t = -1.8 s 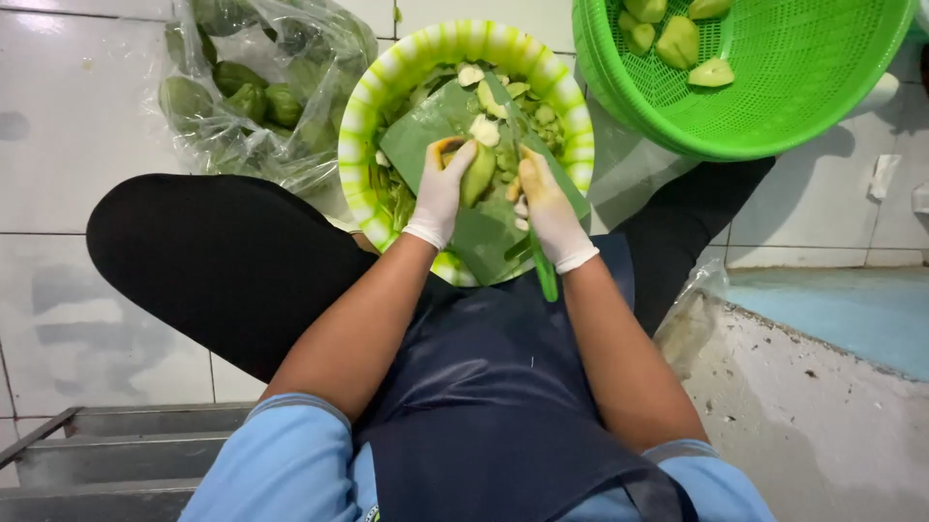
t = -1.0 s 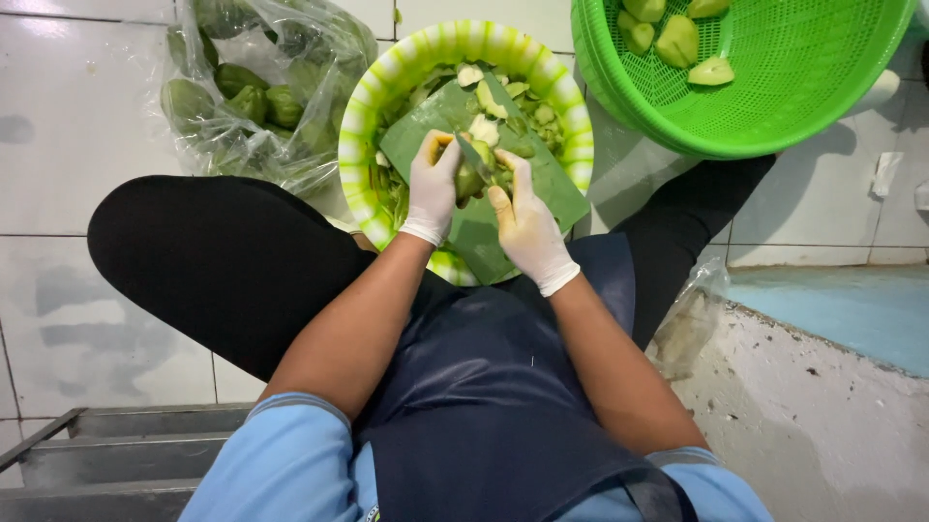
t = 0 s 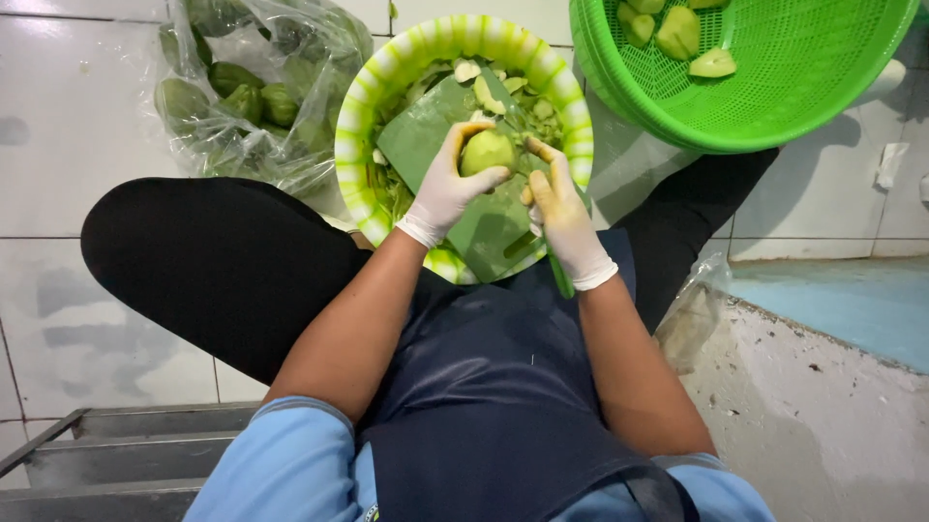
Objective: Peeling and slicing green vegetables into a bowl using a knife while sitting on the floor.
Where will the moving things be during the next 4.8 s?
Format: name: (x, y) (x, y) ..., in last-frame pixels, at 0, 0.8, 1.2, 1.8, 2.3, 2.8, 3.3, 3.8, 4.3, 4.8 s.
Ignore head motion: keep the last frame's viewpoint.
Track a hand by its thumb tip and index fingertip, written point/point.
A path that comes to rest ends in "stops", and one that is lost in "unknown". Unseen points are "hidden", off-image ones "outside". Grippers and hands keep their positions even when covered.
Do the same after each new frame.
green-handled knife: (540, 220) (490, 215) (494, 220) (495, 205) (521, 179) (496, 207) (527, 220) (488, 219) (487, 220) (493, 209)
peeled green chayote: (486, 155) (460, 152) (460, 152) (470, 171) (483, 184) (463, 176) (461, 172) (453, 156) (454, 159) (460, 172)
left hand: (510, 171)/(489, 125) (441, 123)/(451, 119) (440, 130)/(453, 127) (457, 142)/(473, 140) (480, 148)/(488, 151) (443, 136)/(474, 145) (448, 128)/(476, 142) (432, 123)/(463, 133) (432, 127)/(454, 139) (443, 131)/(467, 145)
right hand: (540, 172)/(533, 144) (476, 215)/(478, 167) (475, 213)/(474, 170) (478, 195)/(493, 152) (509, 166)/(517, 145) (481, 196)/(486, 154) (518, 162)/(511, 151) (469, 219)/(470, 170) (465, 213)/(469, 164) (475, 203)/(483, 160)

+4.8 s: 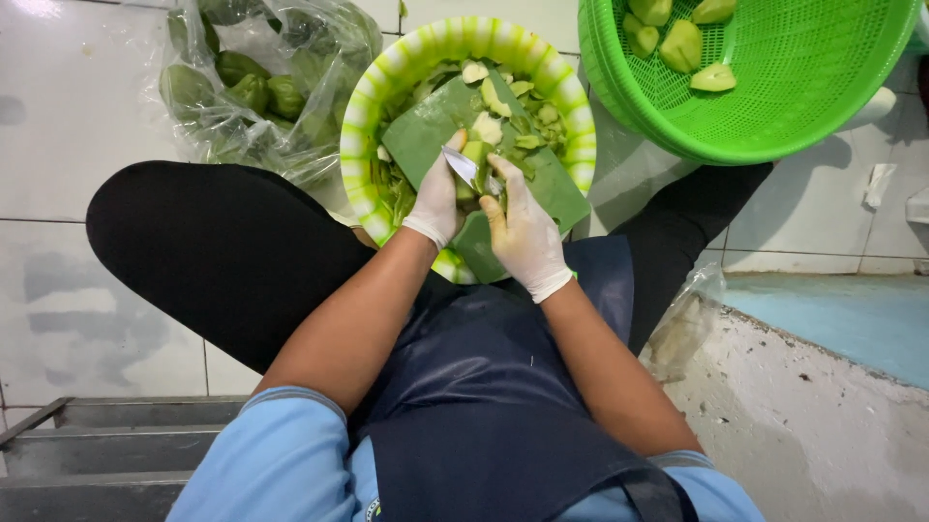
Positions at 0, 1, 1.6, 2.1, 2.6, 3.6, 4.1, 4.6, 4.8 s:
green-handled knife: (502, 207) (503, 201) (525, 219) (506, 204) (540, 215) (526, 219) (522, 213) (541, 181) (544, 160)
peeled green chayote: (469, 170) (469, 174) (470, 173) (467, 182) (480, 163) (493, 198) (490, 193) (482, 218) (489, 223)
left hand: (454, 128)/(476, 143) (463, 134)/(470, 159) (452, 134)/(471, 154) (459, 140)/(477, 156) (507, 187)/(484, 140) (500, 230)/(501, 178) (501, 224)/(495, 182) (479, 246)/(483, 208) (484, 247)/(490, 214)
right hand: (485, 201)/(494, 158) (493, 190)/(494, 149) (526, 173)/(512, 180) (490, 192)/(496, 164) (535, 169)/(524, 151) (524, 182)/(514, 180) (523, 171)/(506, 172) (525, 162)/(524, 161) (530, 132)/(521, 138)

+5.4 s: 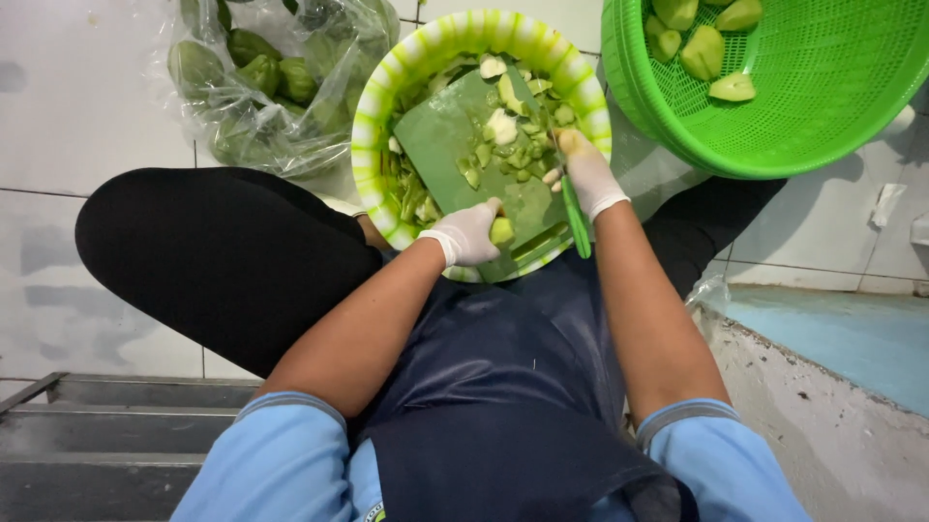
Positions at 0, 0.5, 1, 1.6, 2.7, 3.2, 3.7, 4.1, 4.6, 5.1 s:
green-handled knife: (563, 177) (524, 203) (578, 163) (571, 191) (535, 211) (540, 207) (550, 211) (538, 220) (537, 219) (520, 203)
peeled green chayote: (499, 231) (498, 244) (495, 239) (497, 199) (497, 189) (502, 169) (506, 171) (494, 177) stops
left hand: (495, 252)/(502, 220) (482, 257)/(494, 234) (479, 255)/(491, 227) (510, 214)/(495, 186) (503, 199)/(488, 172) (497, 191)/(481, 171) (500, 173)/(489, 155) (497, 177)/(481, 164) stops
right hand: (550, 156)/(554, 137) (493, 197)/(495, 179) (562, 149)/(567, 138) (569, 176)/(571, 176) (535, 213)/(535, 195) (541, 210)/(542, 194) (551, 204)/(549, 195) (540, 226)/(541, 204) (540, 229)/(542, 205) (532, 219)/(526, 188)

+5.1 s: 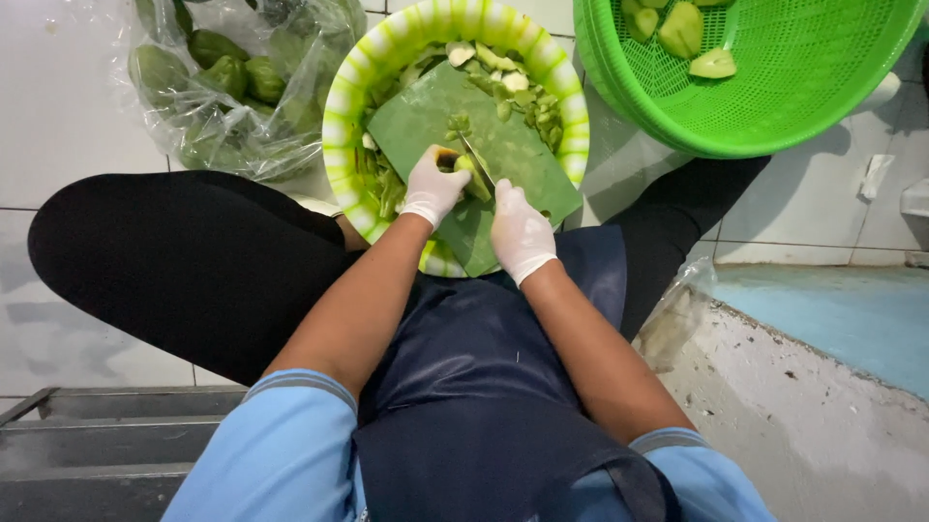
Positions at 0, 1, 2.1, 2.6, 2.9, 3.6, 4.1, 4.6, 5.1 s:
green-handled knife: (499, 196) (495, 208) (517, 206) (498, 210) (494, 208) (507, 218) (482, 229) (465, 233) (474, 233)
peeled green chayote: (470, 175) (472, 173) (450, 156) (411, 152) (414, 139) (426, 129) (420, 133) (408, 145) (405, 143)
peeled chayote half: hidden hidden (488, 172) (488, 166) (485, 169) (468, 178) stops
left hand: (471, 171)/(458, 159) (472, 181)/(458, 163) (451, 138)/(454, 121) (426, 157)/(409, 130) (416, 134)/(402, 116) (428, 127)/(416, 108) (412, 118)/(406, 113) (389, 121)/(399, 112) (374, 108)/(393, 115)
right hand: (511, 212)/(504, 181) (503, 222)/(498, 191) (507, 211)/(516, 190) (495, 212)/(480, 155) (482, 208)/(479, 156) (490, 184)/(480, 169) (462, 193)/(459, 135) (430, 215)/(426, 158) (438, 199)/(433, 151)

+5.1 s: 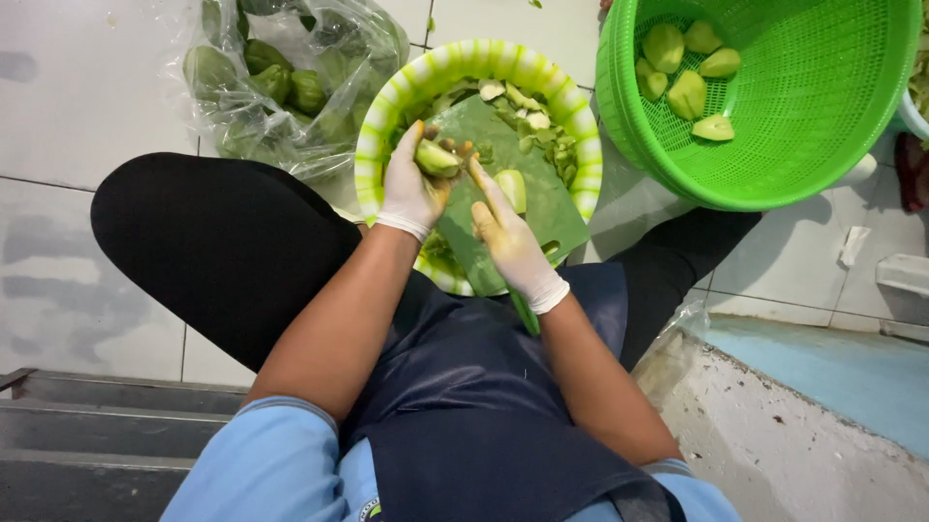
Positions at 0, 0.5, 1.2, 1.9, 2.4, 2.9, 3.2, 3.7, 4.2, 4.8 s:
green-handled knife: (498, 244) (473, 240) (485, 214) (520, 248) (520, 255) (497, 258) (489, 249) (475, 231) (484, 229) (507, 252)
peeled green chayote: (437, 158) (430, 152) (440, 166) (439, 159) (433, 156) (442, 155) (445, 160) (438, 165) (445, 168) (453, 176)
left hand: (413, 123)/(429, 131) (388, 116)/(425, 124) (403, 127)/(439, 139) (395, 120)/(438, 130) (394, 117)/(432, 125) (411, 117)/(451, 121) (427, 121)/(462, 126) (411, 123)/(442, 141) (421, 118)/(451, 141) (419, 130)/(450, 147)
right hand: (469, 209)/(468, 165) (449, 211)/(455, 157) (460, 195)/(472, 171) (507, 196)/(513, 168) (515, 193)/(501, 178) (466, 223)/(469, 171) (463, 215)/(465, 166) (453, 196)/(450, 155) (460, 201)/(455, 163) (484, 188)/(478, 171)

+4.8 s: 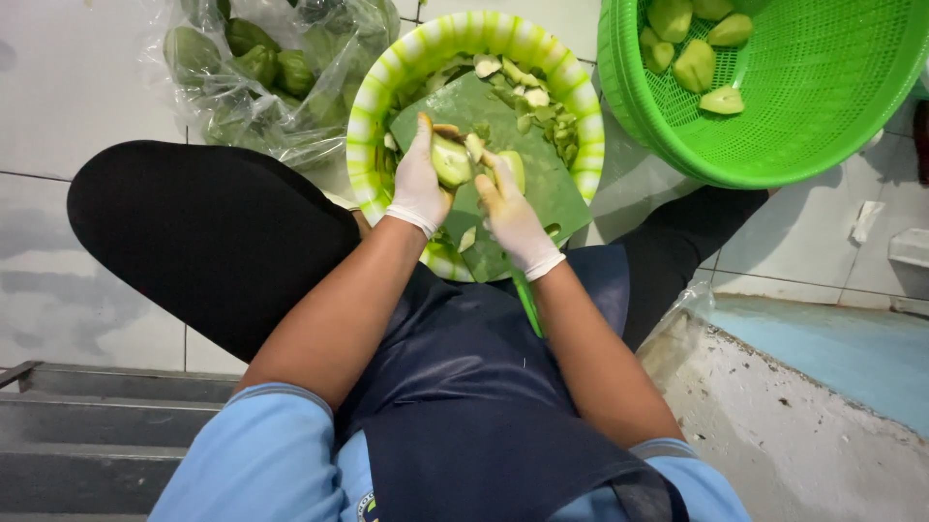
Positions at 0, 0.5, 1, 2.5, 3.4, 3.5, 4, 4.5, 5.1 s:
green-handled knife: (507, 239) (530, 242) (588, 245) (540, 257) (519, 249) (518, 249) (525, 248) (520, 227) (523, 231)
peeled green chayote: (450, 161) (466, 162) (579, 171) (726, 38) stops
peeled chayote half: (509, 171) (509, 171) (509, 171) (486, 140) (486, 131) (484, 129) (482, 139) (479, 145) (477, 150)
left hand: (414, 113)/(446, 131) (437, 124)/(455, 128) (496, 152)/(511, 137) (462, 93)/(491, 89) (505, 112)/(510, 105) (502, 110)/(506, 105) (475, 91)/(487, 89) (465, 93)/(478, 97) (441, 118)/(466, 116)
right hand: (482, 173)/(476, 155) (520, 152)/(500, 196) (594, 168)/(589, 188) (521, 209)/(520, 154) (500, 202)/(501, 161) (499, 195)/(500, 154) (513, 184)/(506, 145) (494, 185)/(499, 142) (513, 175)/(515, 143)

